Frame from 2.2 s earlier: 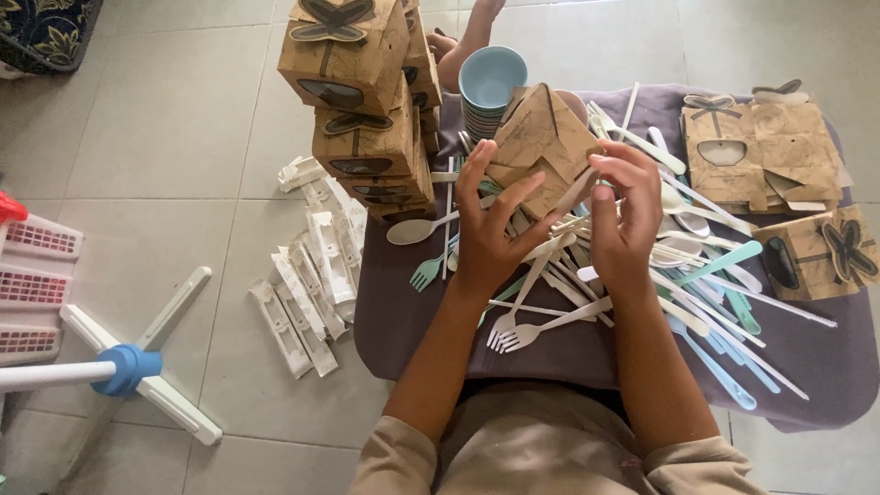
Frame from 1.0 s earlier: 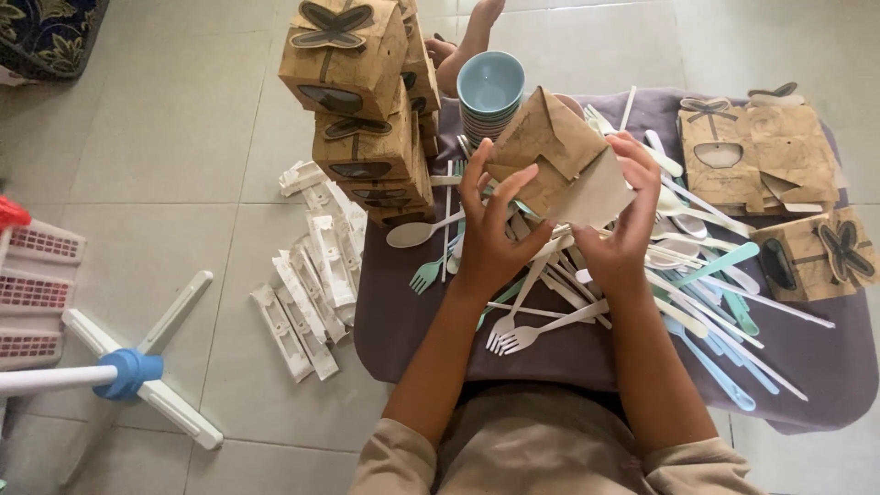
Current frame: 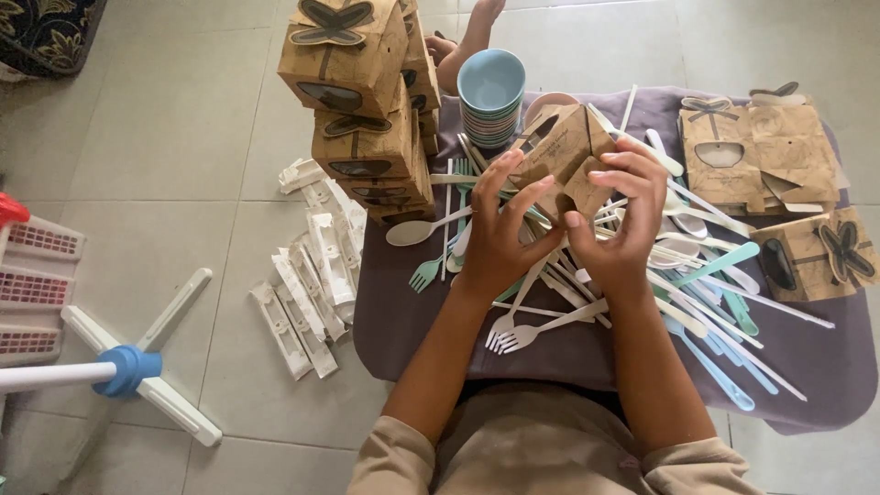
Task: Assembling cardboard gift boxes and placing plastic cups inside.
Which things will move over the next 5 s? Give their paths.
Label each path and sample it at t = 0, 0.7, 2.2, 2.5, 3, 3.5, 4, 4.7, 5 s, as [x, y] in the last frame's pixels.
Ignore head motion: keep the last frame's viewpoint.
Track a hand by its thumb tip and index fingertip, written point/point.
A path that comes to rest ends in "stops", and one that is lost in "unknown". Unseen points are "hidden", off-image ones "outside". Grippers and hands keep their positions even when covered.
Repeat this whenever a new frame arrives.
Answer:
brown cardboard gift box: [564, 165] [562, 164] [555, 162] [551, 158] [552, 159] [552, 154] [565, 151] [553, 135] [561, 152]
left hand: [571, 217]/[550, 177] [567, 213]/[548, 178] [564, 213]/[545, 178] [559, 209]/[543, 178] [562, 212]/[545, 182] [568, 213]/[551, 184] [566, 221]/[537, 174] [518, 190]/[477, 146] [494, 185]/[503, 170]
right hand: [557, 210]/[592, 175] [554, 213]/[579, 179] [549, 209]/[577, 182] [559, 217]/[584, 180] [553, 210]/[574, 181] [552, 203]/[566, 188] [585, 182]/[634, 148] [576, 194]/[597, 164] [588, 186]/[608, 163]

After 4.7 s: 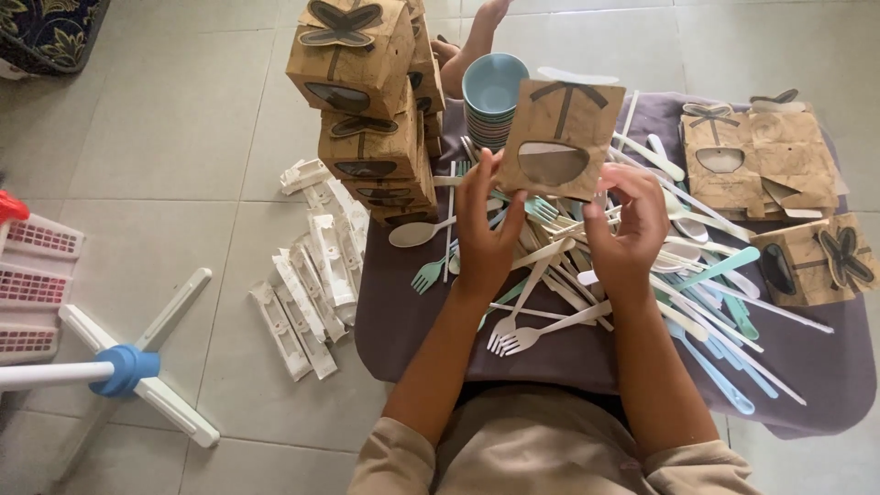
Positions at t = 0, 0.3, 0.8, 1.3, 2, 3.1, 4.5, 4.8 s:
brown cardboard gift box: [560, 140] [567, 156] [558, 137] [557, 153] [569, 158] [550, 183] [559, 196] [564, 214]
left hand: [523, 193]/[484, 149] [500, 188]/[510, 173] [520, 192]/[530, 176] [516, 191]/[532, 196] [509, 193]/[520, 186] [497, 189]/[502, 161] [502, 188]/[540, 177] [519, 195]/[548, 182]
right hand: [581, 199]/[603, 169] [594, 191]/[613, 168] [582, 187]/[588, 169] [590, 188]/[615, 157] [630, 178]/[655, 163] [617, 178]/[619, 173] [579, 193]/[611, 148] [611, 179]/[596, 169]

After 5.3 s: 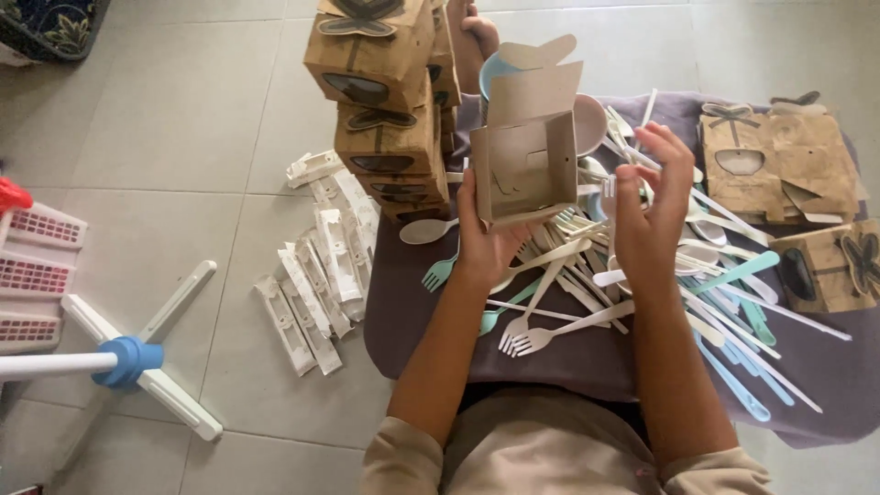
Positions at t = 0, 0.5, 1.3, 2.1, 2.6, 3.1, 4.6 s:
pink plastic cup: [586, 124] [582, 105] [583, 109] [584, 108] [584, 112] [584, 115] [608, 148]
right hand: [620, 165]/[642, 126] [570, 154]/[564, 135] [571, 150]/[569, 146] [564, 151]/[568, 143] [559, 161]/[564, 142] [559, 162]/[561, 148] [605, 179]/[592, 188]

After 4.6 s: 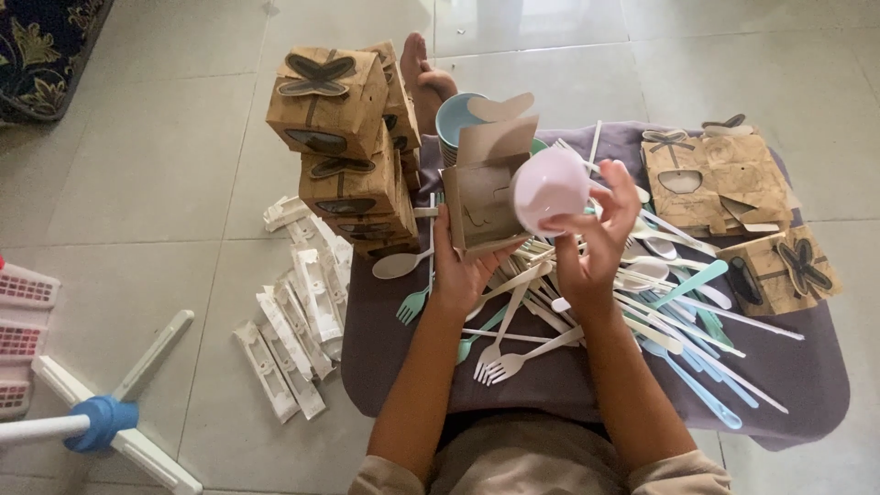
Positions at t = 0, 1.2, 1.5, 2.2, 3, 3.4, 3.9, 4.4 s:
brown cardboard gift box: [488, 202] [503, 210] [503, 210] [502, 214] [477, 201] [489, 201] [496, 210] [515, 208]
pink plastic cup: [550, 190] [508, 203] [509, 205] [508, 212] [480, 201] [486, 202] [495, 213] [521, 211]
left hand: [438, 208]/[483, 190] [448, 209]/[495, 204] [448, 212]/[494, 205] [448, 213]/[496, 204] [422, 210]/[471, 194] [423, 209]/[470, 197] [432, 213]/[475, 202] [466, 222]/[490, 206]
right hand: [556, 215]/[544, 223] [535, 223]/[520, 219] [534, 220]/[520, 217] [520, 227]/[509, 197] [552, 217]/[531, 190] [560, 243]/[544, 200] [516, 256]/[502, 212] [538, 242]/[523, 198]

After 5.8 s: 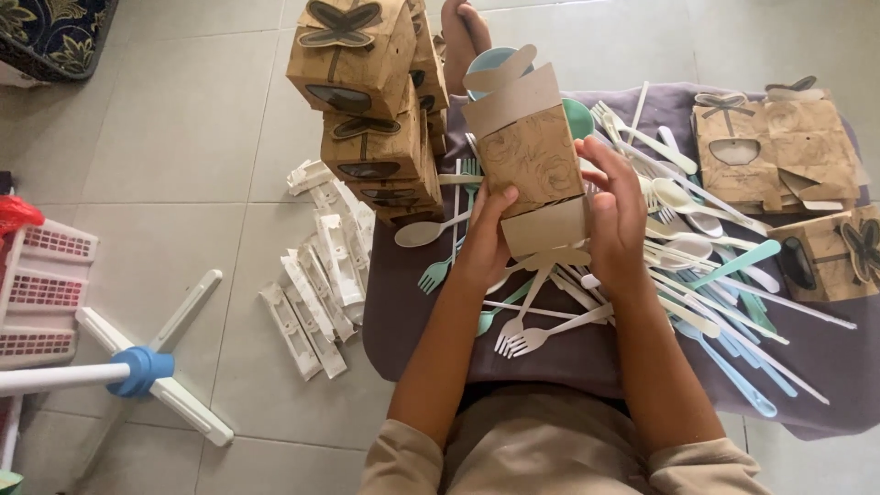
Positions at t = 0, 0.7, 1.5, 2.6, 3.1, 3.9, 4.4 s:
brown cardboard gift box: [531, 168] [525, 156] [535, 159] [565, 173] [568, 179] [561, 166] [557, 175]
left hand: [512, 189]/[500, 163] [505, 181]/[502, 158] [516, 185]/[505, 156] [545, 202]/[522, 146] [549, 207]/[532, 150] [532, 193]/[515, 154] [530, 190]/[517, 151]
right hand: [608, 190]/[588, 140] [567, 210]/[568, 148] [553, 205]/[546, 165] [607, 172]/[617, 144] [588, 174]/[583, 152] [557, 182]/[573, 177] [624, 177]/[667, 130]

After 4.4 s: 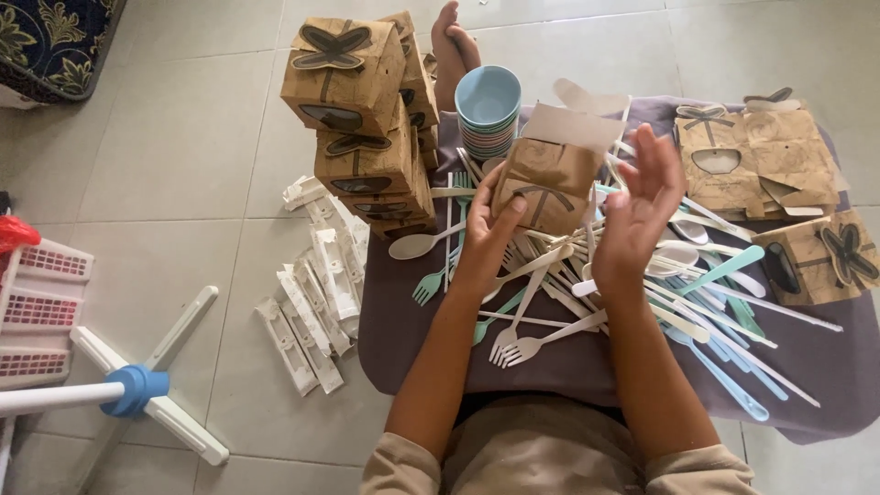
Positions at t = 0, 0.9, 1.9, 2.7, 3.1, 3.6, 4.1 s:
brown cardboard gift box: [547, 186] [552, 196] [547, 204] [543, 206] [540, 207] [536, 206] [546, 202]
left hand: [521, 201]/[508, 163] [542, 214]/[512, 162] [550, 221]/[540, 211] [529, 203]/[518, 202] [528, 203]/[513, 201] [525, 204]/[499, 191] [530, 203]/[511, 205]
right hand: [610, 186]/[649, 141] [556, 196]/[568, 181] [547, 203]/[554, 197] [546, 208]/[553, 205] [547, 208]/[549, 206] [565, 206]/[547, 208] [551, 205]/[555, 182]

